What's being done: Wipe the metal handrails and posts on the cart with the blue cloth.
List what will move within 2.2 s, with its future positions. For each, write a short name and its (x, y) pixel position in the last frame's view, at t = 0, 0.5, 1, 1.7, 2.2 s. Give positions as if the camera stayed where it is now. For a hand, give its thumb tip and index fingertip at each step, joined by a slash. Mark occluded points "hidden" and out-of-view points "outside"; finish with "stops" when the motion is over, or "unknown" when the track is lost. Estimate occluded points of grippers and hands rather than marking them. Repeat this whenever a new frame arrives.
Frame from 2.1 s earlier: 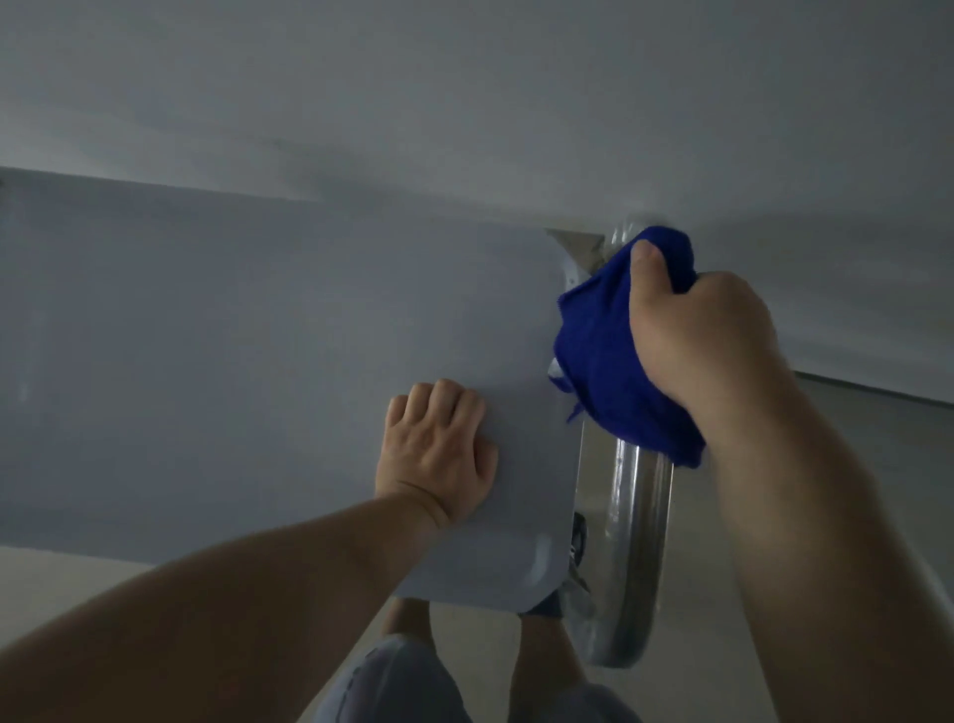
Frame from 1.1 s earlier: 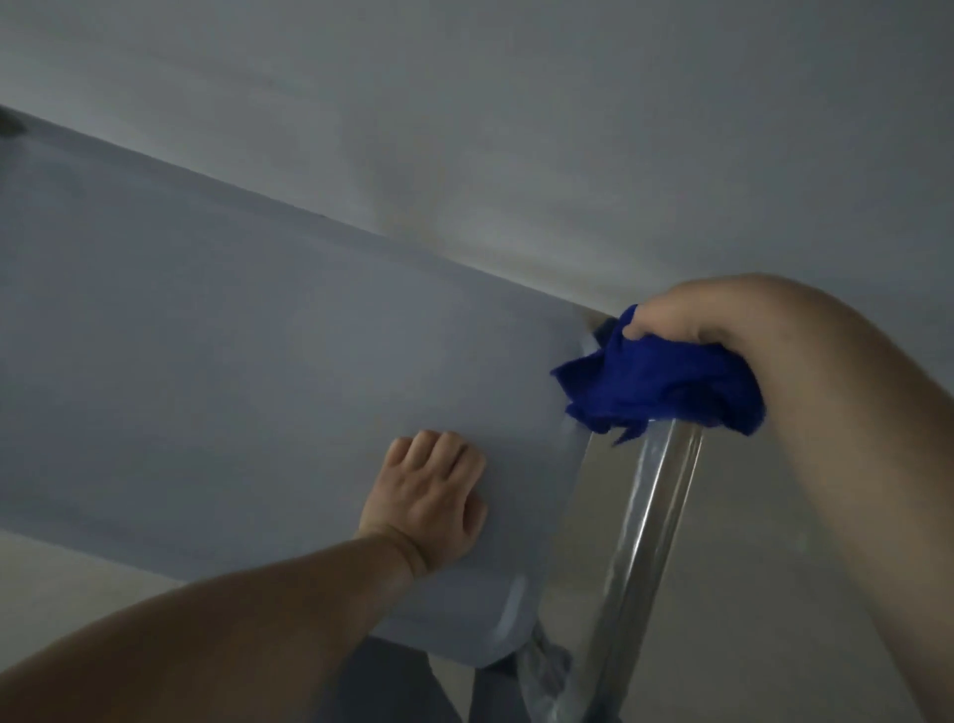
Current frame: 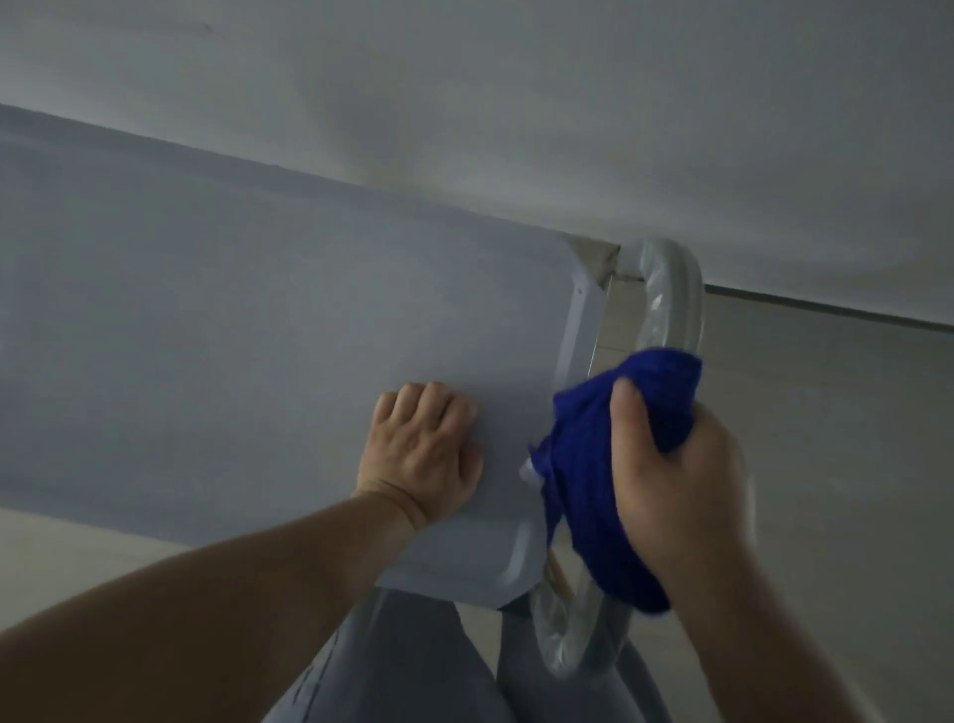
blue cloth: (599, 462) (617, 237) (605, 420) (596, 402) (592, 416)
left hand: (467, 439)/(453, 425) (466, 353)/(453, 342) (465, 349)/(454, 336) (466, 338)/(457, 324) (470, 330)/(455, 313)
right hand: (620, 388)/(625, 439) (669, 98)/(657, 204) (607, 422)/(622, 423) (615, 407)/(624, 413) (598, 403)/(615, 378)

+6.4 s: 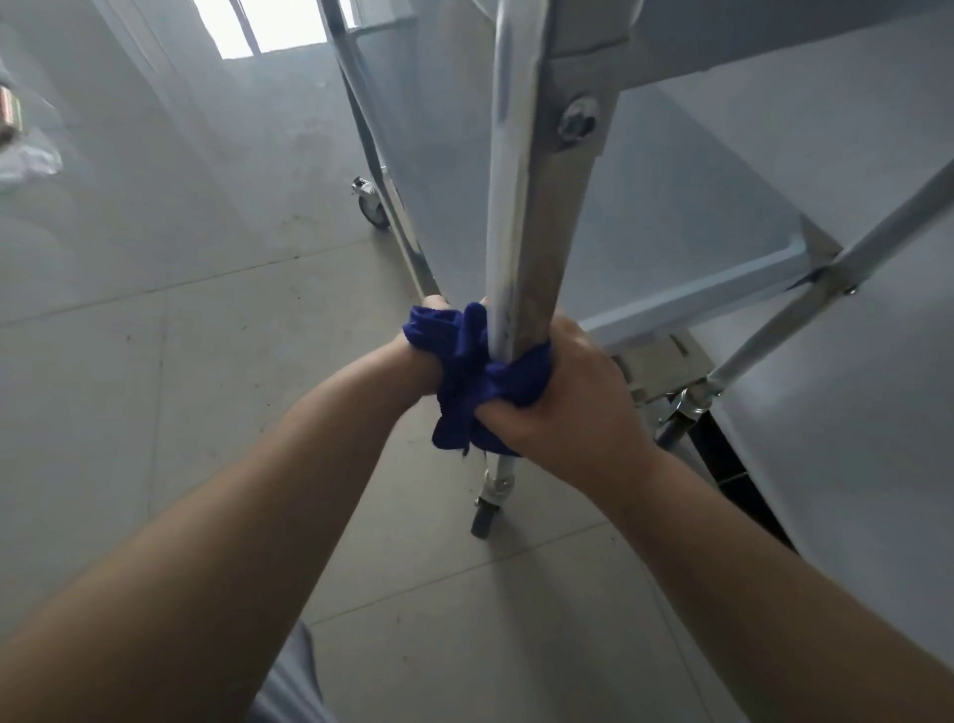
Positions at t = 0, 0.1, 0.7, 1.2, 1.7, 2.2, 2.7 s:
blue cloth: (474, 376) (474, 375) (502, 301) (487, 385) (479, 373) (531, 446) (532, 460)
right hand: (472, 393)/(492, 344) (469, 392)/(491, 345) (489, 253)/(531, 185) (471, 389)/(499, 345) (465, 359)/(522, 319) (569, 433)/(555, 416) (557, 450)/(527, 396)

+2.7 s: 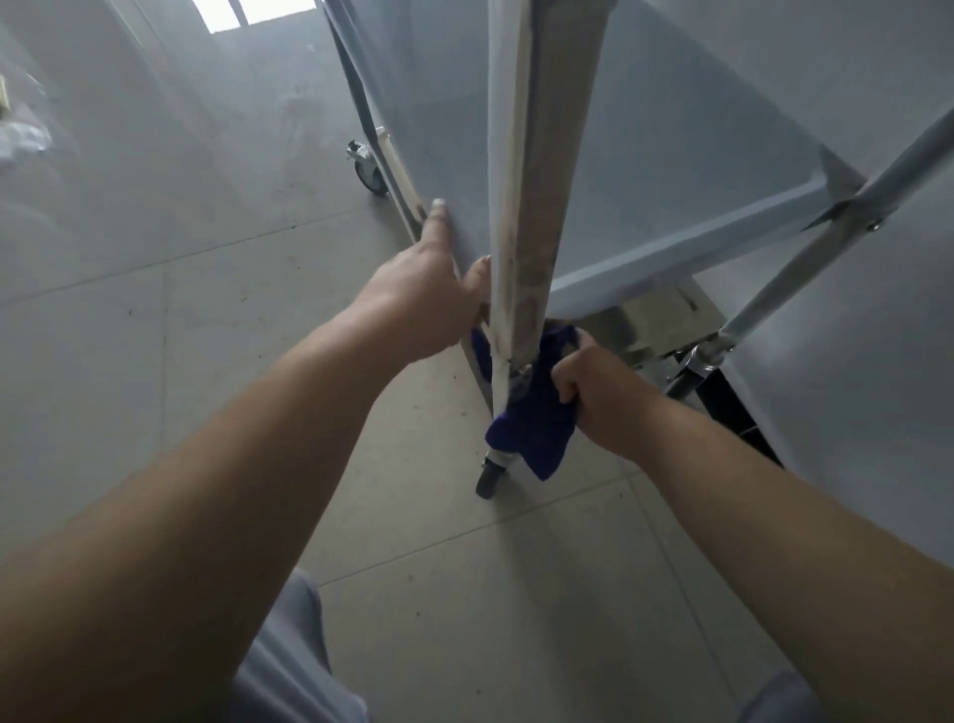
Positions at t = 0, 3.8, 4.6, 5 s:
blue cloth: (537, 410) (483, 418) (378, 436) (575, 465)
left hand: (470, 265)/(448, 197) (477, 365)/(466, 302) unknown
right hand: (561, 398)/(530, 348) (467, 406)/(482, 389) (361, 412)/(369, 388) (570, 446)/(547, 431)

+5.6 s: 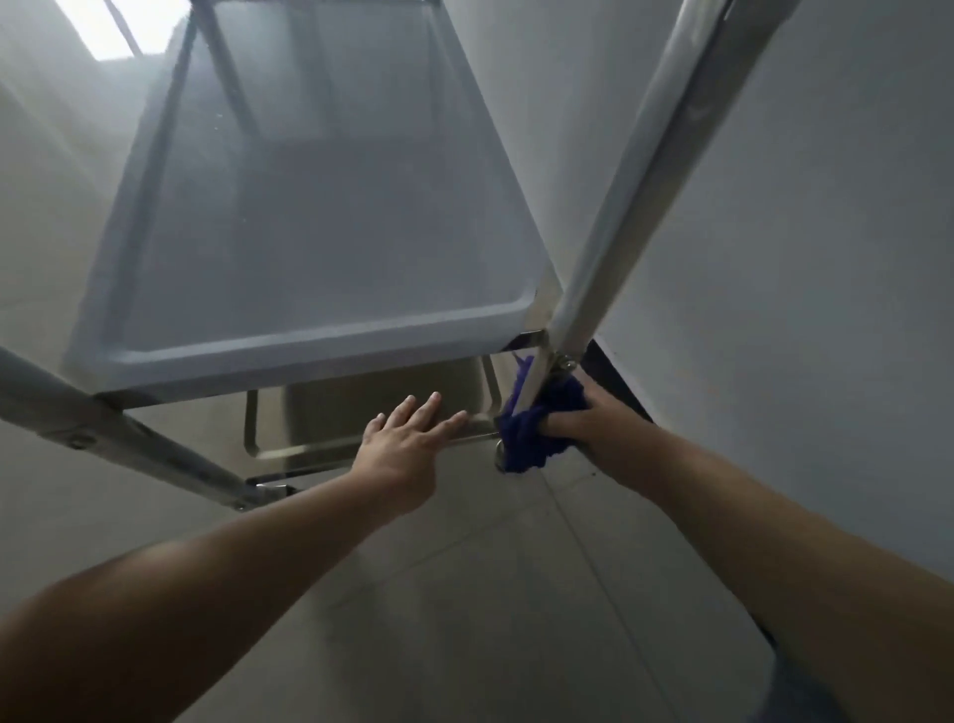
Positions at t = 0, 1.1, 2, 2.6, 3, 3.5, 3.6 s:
blue cloth: (534, 422) (414, 475) (381, 457) (388, 474) (381, 441) (371, 430) (368, 431)
left hand: (419, 465)/(460, 404) (327, 507)/(374, 438) (318, 511)/(361, 441) (312, 508)/(361, 430) (311, 507)/(356, 429) (309, 494)/(355, 425) (315, 491)/(356, 430)
right hand: (538, 435)/(527, 395) (398, 481)/(414, 455) (383, 451)/(391, 426) (379, 474)/(384, 454) (375, 450)/(379, 430) (370, 435)/(376, 419) (371, 428)/(376, 405)

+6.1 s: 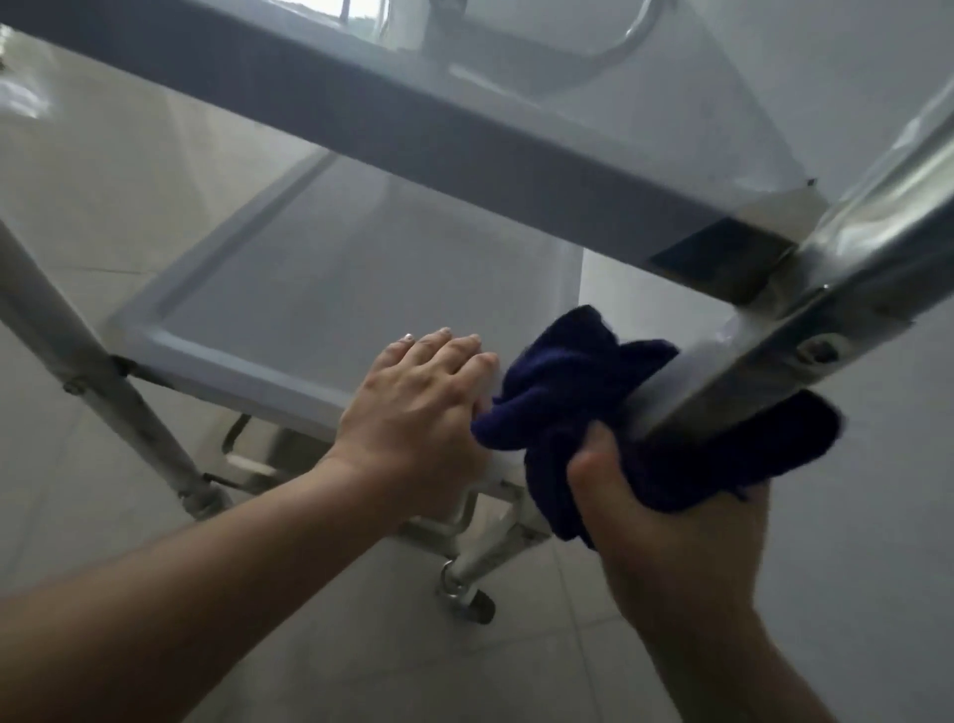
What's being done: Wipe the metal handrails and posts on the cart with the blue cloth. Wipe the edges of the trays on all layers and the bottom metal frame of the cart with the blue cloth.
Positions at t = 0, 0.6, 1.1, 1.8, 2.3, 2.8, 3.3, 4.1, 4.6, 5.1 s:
blue cloth: (611, 417) (601, 444) (579, 467) (552, 467) (523, 434) (339, 420) outside hidden outside outside
three-tier metal cart: (410, 268) (410, 268) (410, 268) (410, 268) (410, 268) (341, 97) outside outside outside outside
left hand: (494, 410)/(495, 361) (506, 409)/(495, 351) (493, 400)/(496, 352) (489, 386)/(493, 348) (478, 361)/(487, 318) (243, 378)/(272, 349) outside unknown
right hand: (533, 454)/(558, 436) (575, 442)/(632, 389) (559, 450)/(594, 409) (531, 457)/(558, 437) (498, 434)/(533, 383) (280, 444)/(282, 442) outside unknown

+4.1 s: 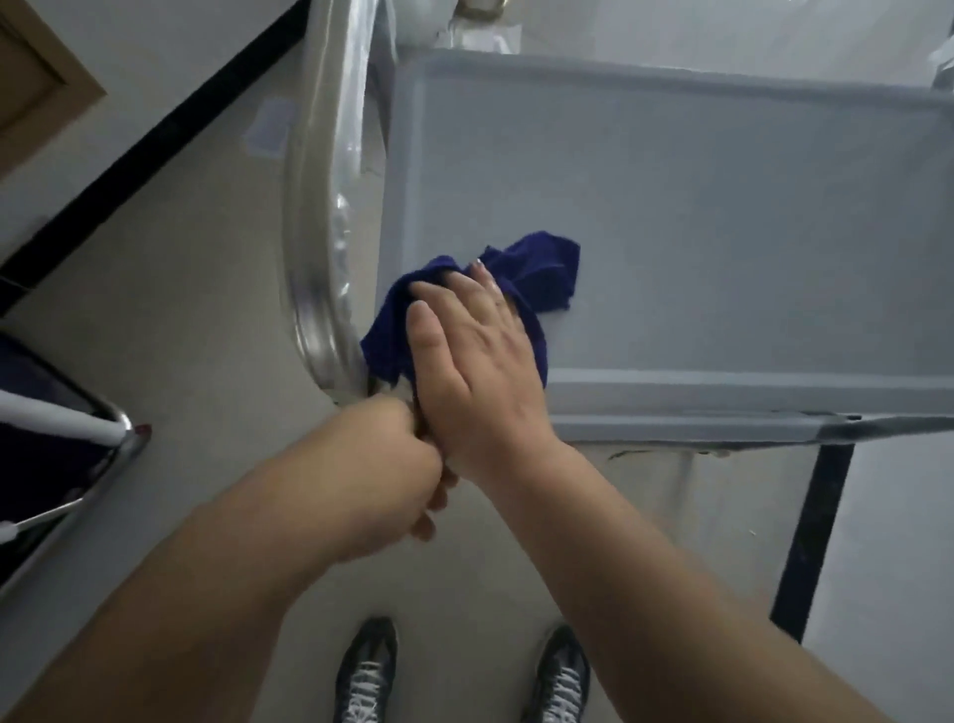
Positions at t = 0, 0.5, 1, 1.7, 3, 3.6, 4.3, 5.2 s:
blue cloth: (474, 298) (740, 338) (780, 318) (897, 351) (687, 328) (642, 318) (512, 301) (824, 322)
three-tier metal cart: (656, 246) (739, 238) (703, 237) stops
left hand: (423, 437)/(430, 464) (450, 264)/(429, 219) (439, 279)/(403, 223) (436, 276)/(399, 220) (430, 265)/(394, 213) (427, 238)/(379, 196) (428, 233)/(380, 194) (584, 292)/(553, 240)
right hand: (432, 300)/(416, 281) (719, 353)/(727, 298) (722, 301)/(739, 301) (807, 455)/(866, 317) (628, 396)/(642, 316) (620, 397)/(645, 309) (458, 395)/(453, 318) (801, 406)/(833, 321)

